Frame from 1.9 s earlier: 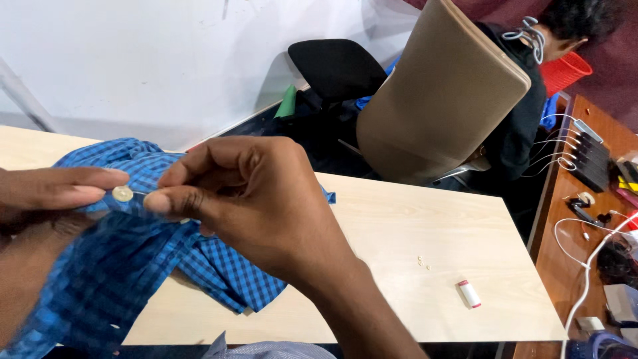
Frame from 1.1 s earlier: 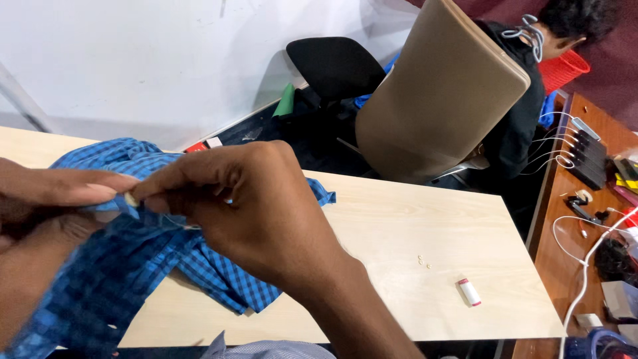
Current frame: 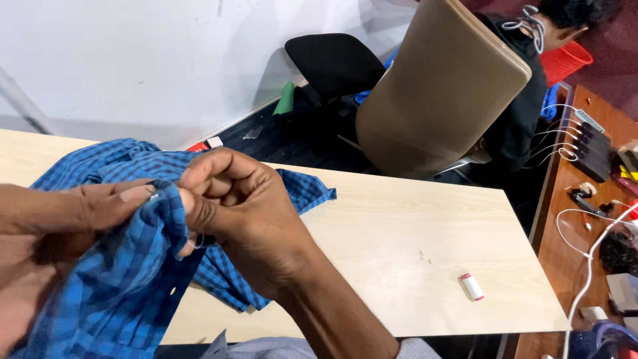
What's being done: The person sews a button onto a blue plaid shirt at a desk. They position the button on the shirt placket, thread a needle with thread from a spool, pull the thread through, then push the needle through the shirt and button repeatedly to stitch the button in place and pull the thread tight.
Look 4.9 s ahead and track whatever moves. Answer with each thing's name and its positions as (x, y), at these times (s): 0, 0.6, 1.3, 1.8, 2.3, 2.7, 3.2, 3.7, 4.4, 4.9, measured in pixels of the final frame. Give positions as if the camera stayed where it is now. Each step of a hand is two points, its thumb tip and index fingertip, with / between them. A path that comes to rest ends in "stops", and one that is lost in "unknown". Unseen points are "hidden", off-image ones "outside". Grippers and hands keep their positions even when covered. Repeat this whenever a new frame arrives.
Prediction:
blue plaid shirt: (130, 254) (151, 246) (154, 245) (160, 244) (155, 238) (166, 233) (150, 240) (152, 241) (158, 247) (152, 246)
sewing needle with white thread: (155, 195) (127, 161) (118, 175) (165, 164) (215, 152) (259, 142) (156, 192) (153, 189) (158, 199) hidden
left hand: (139, 195)/(177, 210) (121, 171)/(147, 176) (118, 185)/(156, 195) (124, 195)/(159, 198) (138, 193)/(148, 188) (135, 193)/(121, 190) (126, 189)/(116, 181) (128, 187)/(114, 183) (143, 204)/(140, 184) (123, 200)/(112, 183)
right hand: (181, 192)/(187, 194) (186, 189)/(183, 160) (175, 189)/(173, 178) (174, 179)/(170, 175) (162, 180)/(157, 169) (248, 146)/(249, 157) (173, 193)/(171, 210) (171, 196)/(160, 208) (163, 211)/(161, 215) (157, 194)/(149, 198)

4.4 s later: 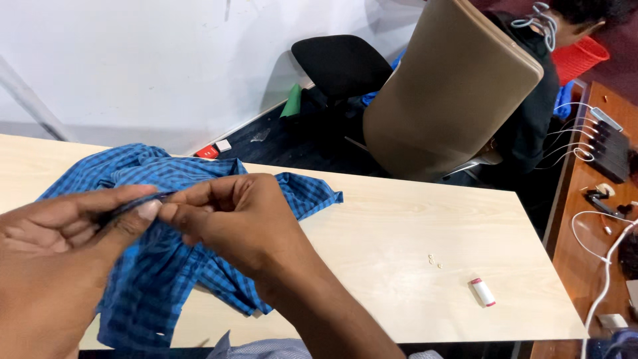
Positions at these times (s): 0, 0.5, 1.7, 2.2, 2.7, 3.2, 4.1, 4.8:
blue plaid shirt: (164, 249) (157, 249) (167, 247) (167, 244) (165, 237) (153, 244) (147, 255) (150, 257)
small cream button: hidden (142, 182) (163, 201) (146, 199) (142, 198) (147, 193) (157, 199) (163, 210)
sewing needle with white thread: (162, 202) hidden hidden (242, 122) (172, 187) (153, 199) (156, 206) (162, 214)
left hand: (149, 208)/(146, 188) (128, 204)/(117, 187) (131, 231)/(139, 214) (128, 218)/(129, 192) (118, 202)/(115, 195) (124, 201)/(114, 191) (138, 208)/(125, 185) (149, 217)/(139, 189)
right hand: (167, 214)/(166, 218) (161, 198)/(154, 202) (168, 170)/(163, 177) (253, 121)/(244, 143) (180, 180)/(182, 178) (158, 211)/(162, 206) (166, 214)/(164, 212) (170, 215)/(194, 188)

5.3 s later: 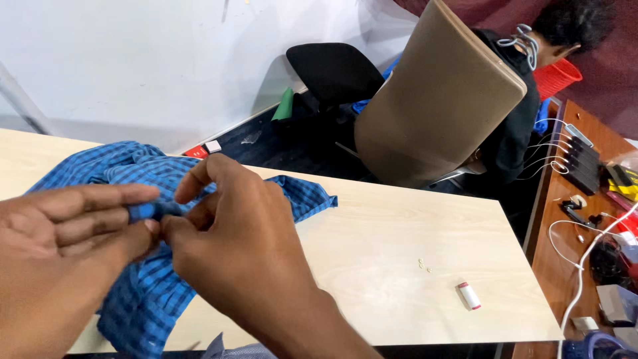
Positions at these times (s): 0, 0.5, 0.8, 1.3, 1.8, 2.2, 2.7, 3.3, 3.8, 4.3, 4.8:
blue plaid shirt: (150, 264) (146, 247) (142, 257) (144, 226) (133, 243) (143, 257) (158, 243) (168, 243) (157, 245) (150, 244) (149, 249)
small cream button: (153, 206) (144, 205) (139, 207) (131, 210) hidden hidden hidden hidden hidden hidden hidden
sewing needle with white thread: (160, 207) (151, 202) hidden hidden hidden hidden (174, 216) (181, 195) (218, 161) (149, 189) (148, 195)
left hand: (147, 236)/(143, 205) (123, 223)/(108, 191) (120, 226)/(111, 197) (93, 223)/(93, 208) (93, 226)/(99, 211) (76, 245)/(90, 246) (141, 206)/(138, 199) (158, 205)/(155, 210) (122, 194)/(116, 198) (120, 188)/(101, 180) (122, 193)/(102, 188)
right hand: (169, 233)/(188, 207) (157, 195)/(158, 190) (161, 220)/(156, 197) (141, 246)/(131, 197) (140, 241)/(132, 220) (157, 240)/(145, 227) (183, 182)/(171, 197) (191, 175)/(196, 188) (220, 171)/(214, 183) (157, 198)/(157, 208) (154, 209)/(158, 212)

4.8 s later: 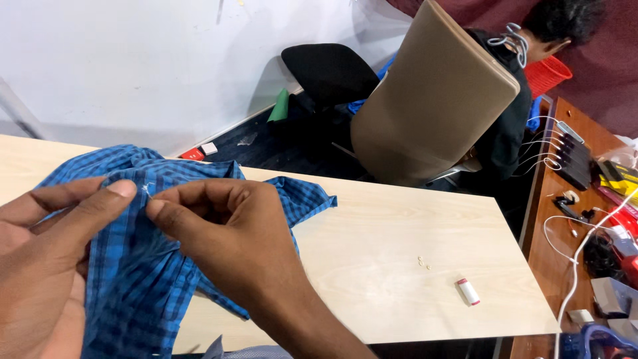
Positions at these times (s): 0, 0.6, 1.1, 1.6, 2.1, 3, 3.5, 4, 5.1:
blue plaid shirt: (150, 249) (154, 253) (158, 256) (157, 252) (163, 247) (196, 243) (211, 240) (220, 239) (209, 241)
sewing needle with white thread: (148, 194) (155, 197) (154, 188) (154, 194) (172, 189) (210, 197) (222, 203) (243, 179) (273, 150)
left hand: (121, 193)/(99, 188) (135, 199)/(115, 180) (136, 201)/(109, 178) (133, 207)/(111, 182) (146, 206)/(108, 183) (192, 219)/(161, 198) (195, 228)/(163, 198) (211, 221)/(185, 197) (200, 179)/(190, 179)
right hand: (155, 208)/(158, 211) (158, 205)/(160, 216) (165, 196)/(160, 207) (159, 210)/(157, 222) (183, 188)/(182, 186) (219, 196)/(217, 195) (230, 199)/(226, 207) (249, 163)/(241, 175) (283, 145)/(269, 152)

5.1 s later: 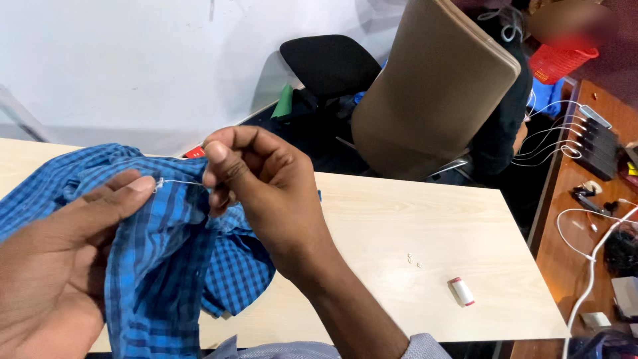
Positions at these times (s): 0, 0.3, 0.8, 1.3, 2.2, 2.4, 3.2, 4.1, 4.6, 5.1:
blue plaid shirt: (159, 244) (156, 247) (154, 245) (153, 243) (161, 245) (161, 243) (163, 247) (157, 249) (151, 245) (177, 253)
sewing needle with white thread: (204, 151) (166, 182) (159, 178) (246, 116) (185, 194) (208, 176) (173, 211) (163, 205) (194, 191) (192, 152)
left hand: (144, 183)/(142, 183) (133, 180)/(127, 179) (133, 197)/(115, 185) (136, 209)/(114, 193) (151, 217)/(123, 219) (148, 223)/(121, 224) (159, 206)/(137, 200) (148, 201)/(130, 192) (133, 188)/(111, 170) (180, 202)/(183, 179)
right hand: (211, 145)/(203, 153) (177, 195)/(169, 155) (166, 189)/(168, 149) (254, 112)/(246, 137) (194, 192)/(196, 197) (216, 175)/(212, 179) (186, 213)/(182, 217) (162, 218)/(162, 225) (197, 207)/(194, 203) (208, 155)/(170, 151)

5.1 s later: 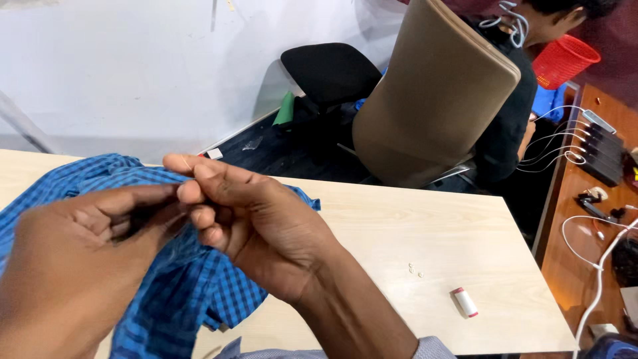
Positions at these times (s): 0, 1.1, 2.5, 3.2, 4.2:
blue plaid shirt: (174, 264) (183, 256) (158, 234) (124, 247) (124, 247)
sewing needle with white thread: (188, 164) hidden hidden (249, 181) (264, 175)
left hand: (178, 213)/(181, 190) (185, 212)/(170, 169) (127, 162)/(131, 183) (151, 278)/(149, 281) (148, 230)/(167, 245)
right hand: (204, 167)/(167, 163) (205, 213)/(215, 221) (233, 176)/(244, 203) (262, 171)/(249, 188) (276, 154)/(266, 160)

